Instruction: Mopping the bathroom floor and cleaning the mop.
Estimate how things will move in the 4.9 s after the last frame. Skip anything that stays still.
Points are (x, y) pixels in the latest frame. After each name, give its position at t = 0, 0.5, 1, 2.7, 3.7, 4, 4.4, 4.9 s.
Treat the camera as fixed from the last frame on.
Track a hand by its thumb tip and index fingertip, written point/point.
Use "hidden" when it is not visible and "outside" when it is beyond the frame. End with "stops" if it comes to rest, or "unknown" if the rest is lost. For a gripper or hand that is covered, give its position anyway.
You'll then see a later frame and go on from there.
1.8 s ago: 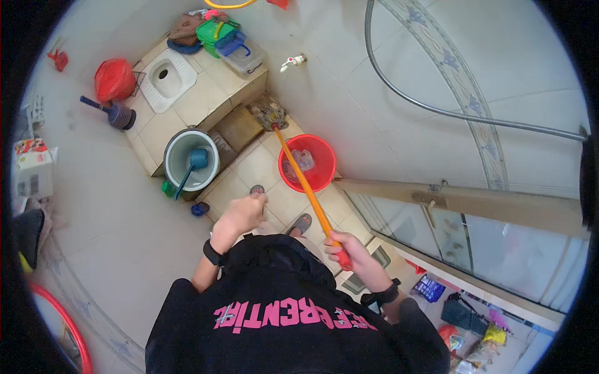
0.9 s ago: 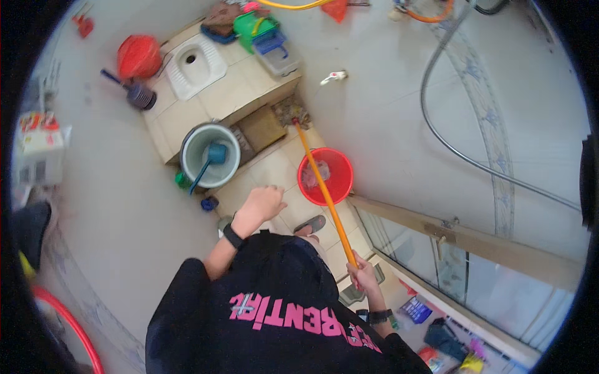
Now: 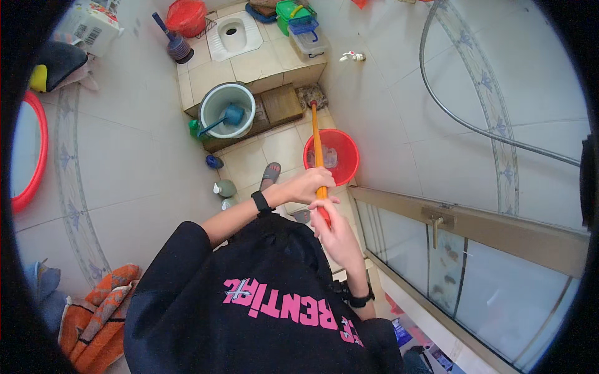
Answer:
mop with orange handle: (318, 155) (320, 142) (329, 143) (330, 143) (337, 134) (307, 94) (279, 116) (303, 76)
left hand: (330, 200)/(321, 193) (335, 207)/(335, 203) (346, 203)/(347, 200) (344, 211)/(343, 203) (346, 191)/(341, 180) (316, 119)/(299, 119) (272, 121)/(256, 131) (318, 102)/(295, 100)
right hand: (314, 215)/(313, 210) (341, 210)/(347, 201) (357, 206)/(365, 200) (353, 205)/(355, 204) (359, 189)/(350, 170) (318, 150)/(344, 125) (273, 127)/(280, 131) (291, 85)/(297, 91)

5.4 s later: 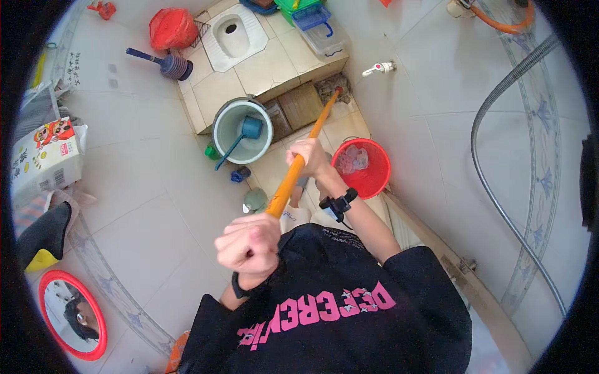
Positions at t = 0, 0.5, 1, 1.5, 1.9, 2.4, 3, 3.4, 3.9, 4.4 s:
mop with orange handle: (300, 159) (312, 173) (343, 134) (336, 127) (338, 131) (321, 96) (327, 140) (314, 101) (328, 130) (325, 141)
left hand: (260, 224)/(270, 244) (251, 218)/(273, 239) (358, 233)/(329, 228) (320, 198)/(300, 225) (289, 160)/(271, 194) (293, 151)/(276, 178) (254, 155)/(251, 195) (259, 150)/(246, 182) (300, 226)/(291, 231) (262, 184)/(262, 217)
right hand: (288, 160)/(295, 160) (301, 178)/(303, 175) (324, 137)/(332, 143) (313, 139)/(316, 137) (322, 144)/(327, 145) (305, 102)/(313, 109) (313, 153)/(316, 151) (299, 109)/(308, 116) (313, 140)/(321, 140) (312, 150)/(318, 152)

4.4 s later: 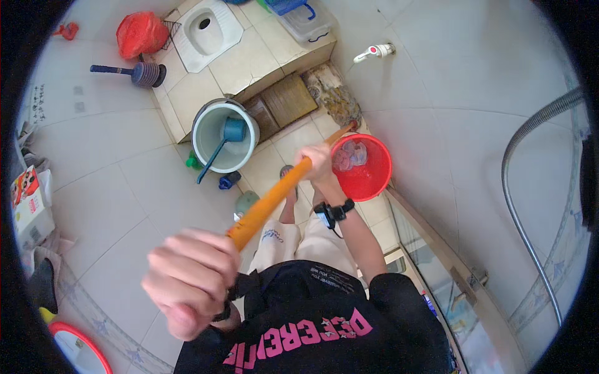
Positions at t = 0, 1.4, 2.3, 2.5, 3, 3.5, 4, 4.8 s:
mop with orange handle: (305, 165) (316, 244) (369, 233) (369, 216) (364, 172) (368, 196) (364, 179) (382, 202)
left hand: (185, 309)/(212, 314) (347, 340)/(341, 325) (371, 242)/(378, 237) (370, 239)/(371, 235) (381, 224)/(382, 218) (373, 243)/(375, 236) (359, 202)/(361, 196) (380, 238)/(382, 233)
right hand: (296, 162)/(304, 164) (318, 228)/(326, 225) (379, 344)/(396, 317) (386, 320)/(402, 308) (410, 287)/(420, 276) (396, 307)/(404, 300) (386, 277)/(398, 265) (412, 313)/(421, 304)

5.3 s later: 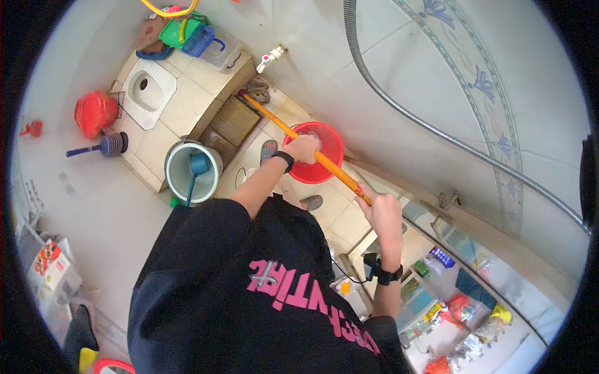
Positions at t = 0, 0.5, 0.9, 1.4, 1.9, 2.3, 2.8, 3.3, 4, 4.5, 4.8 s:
mop with orange handle: (295, 137) (296, 146) (286, 139) (271, 130) (275, 149) (280, 135) (276, 141) (249, 113) (214, 76) (239, 73) (238, 93)
left hand: (310, 157)/(311, 151) (312, 168)/(314, 164) (305, 162)/(308, 156) (298, 154)/(303, 149) (296, 188)/(298, 184) (313, 156)/(308, 153) (295, 172)/(297, 167) (285, 129)/(270, 130) (247, 63)/(242, 73) (300, 84)/(287, 81) (289, 93)/(275, 100)
right hand: (358, 199)/(362, 183) (369, 220)/(368, 200) (350, 202)/(351, 188) (342, 195)/(339, 176) (333, 235)/(335, 219) (359, 200)/(351, 182) (331, 216)/(333, 201) (286, 210)/(286, 143) (214, 43)/(217, 67) (222, 47)/(262, 65) (254, 63)/(260, 95)

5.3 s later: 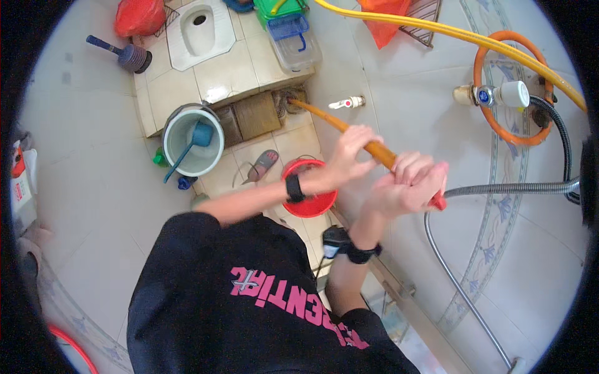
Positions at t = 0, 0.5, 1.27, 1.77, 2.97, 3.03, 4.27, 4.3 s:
mop with orange handle: (348, 131) (366, 133) (366, 140) (352, 169) (348, 188) (349, 195) (373, 281) (371, 284)
left hand: (386, 155)/(378, 146) (383, 170)/(378, 158) (395, 162)/(385, 153) (342, 181)/(350, 175) (348, 171)/(339, 167) (346, 174)/(334, 173) (380, 292)/(367, 285) (379, 294)/(366, 288)
right hand: (433, 161)/(408, 184) (406, 178)/(411, 188) (446, 163)/(420, 183) (353, 230)/(360, 224) (446, 277)/(416, 288) (447, 297)/(416, 306) (351, 272)/(370, 260) (337, 259)/(357, 247)

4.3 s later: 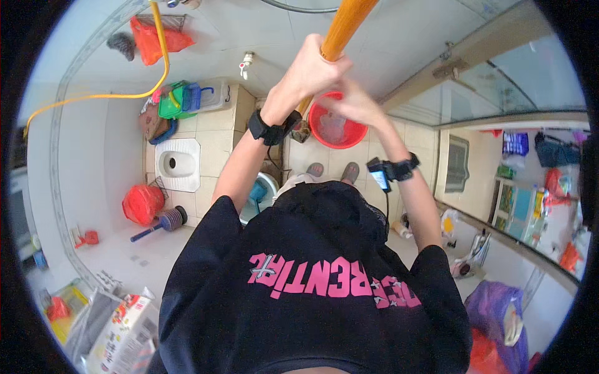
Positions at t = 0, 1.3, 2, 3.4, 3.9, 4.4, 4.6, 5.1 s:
mop with orange handle: (323, 65) (470, 184) (531, 213) (572, 182) (575, 158) (543, 123) (533, 121) (550, 124)
left hand: (347, 60)/(328, 72) (447, 143)/(451, 131) (462, 144)/(453, 146) (538, 139)/(534, 140) (535, 142)/(532, 144) (554, 140)/(553, 136) (558, 131)/(556, 123) (558, 131)/(556, 128)
right hand: (318, 98)/(319, 78) (467, 165)/(462, 176) (545, 214)/(539, 220) (583, 194)/(580, 197) (583, 158)/(581, 159) (543, 121)/(541, 124) (533, 121)/(531, 121) (544, 129)/(543, 126)

